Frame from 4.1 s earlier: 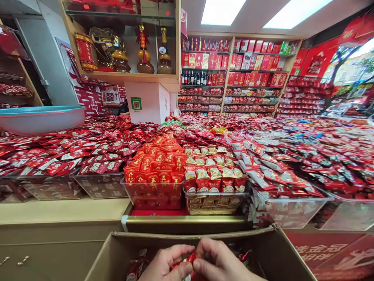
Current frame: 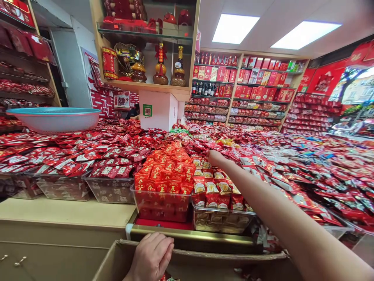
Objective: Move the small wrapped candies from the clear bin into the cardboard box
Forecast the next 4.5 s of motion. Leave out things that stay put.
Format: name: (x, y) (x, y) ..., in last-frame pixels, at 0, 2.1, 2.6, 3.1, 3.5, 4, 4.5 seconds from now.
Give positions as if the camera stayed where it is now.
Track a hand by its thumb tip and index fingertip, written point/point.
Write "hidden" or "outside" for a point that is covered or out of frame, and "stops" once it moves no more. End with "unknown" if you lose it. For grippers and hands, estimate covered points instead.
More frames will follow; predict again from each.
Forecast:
red and gold wrapped candy: hidden hidden hidden outside (198, 270) (199, 279) outside

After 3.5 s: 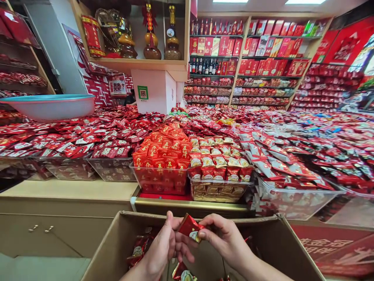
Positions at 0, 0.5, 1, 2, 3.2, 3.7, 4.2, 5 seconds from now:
red and gold wrapped candy: (192, 229) (192, 235) (195, 241) hidden hidden hidden hidden hidden
left hand: (172, 213)/(194, 226) (194, 241)/(192, 218) (189, 245)/(191, 217) (157, 204)/(165, 195) (158, 206)/(166, 200) (159, 205)/(166, 199) (170, 218)/(175, 203) (194, 233)/(198, 228)
right hand: (200, 233)/(200, 232) (204, 235)/(200, 220) (199, 251)/(197, 242) (211, 134)/(213, 133) unknown

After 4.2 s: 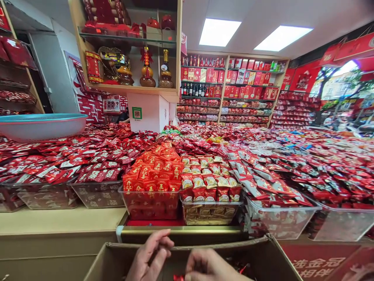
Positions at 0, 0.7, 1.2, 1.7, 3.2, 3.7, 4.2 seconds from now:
red and gold wrapped candy: hidden (188, 269) (188, 256) (189, 258) (190, 260) (212, 139) hidden
left hand: (163, 248)/(168, 229) (188, 265)/(193, 258) unknown

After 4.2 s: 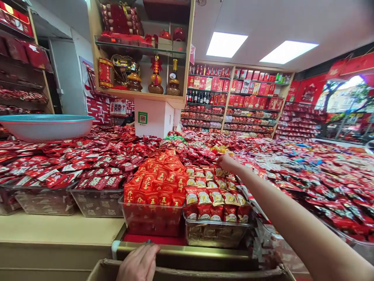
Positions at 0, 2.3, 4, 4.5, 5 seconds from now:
left hand: (152, 259)/(161, 250) (152, 259)/(160, 250) (152, 259)/(160, 251) (154, 258)/(161, 250) outside/(172, 262)
right hand: (215, 164)/(217, 166) (211, 181)/(219, 183) outside unknown

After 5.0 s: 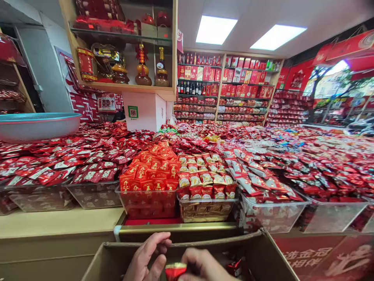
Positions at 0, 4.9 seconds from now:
left hand: (164, 254)/(168, 234) (157, 237)/(159, 231)

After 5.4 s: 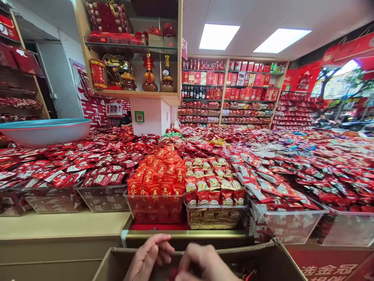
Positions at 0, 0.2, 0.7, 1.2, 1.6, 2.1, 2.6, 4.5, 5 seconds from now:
red and gold wrapped candy: hidden (185, 244) (183, 262) (179, 251) (182, 250) (183, 256) (208, 164) hidden hidden
left hand: (160, 246)/(172, 238) (183, 263)/(189, 251) (181, 253)/(191, 253) (180, 260)/(182, 242) (181, 268)/(186, 241) (186, 266)/(185, 244) (161, 236)/(162, 223) unknown

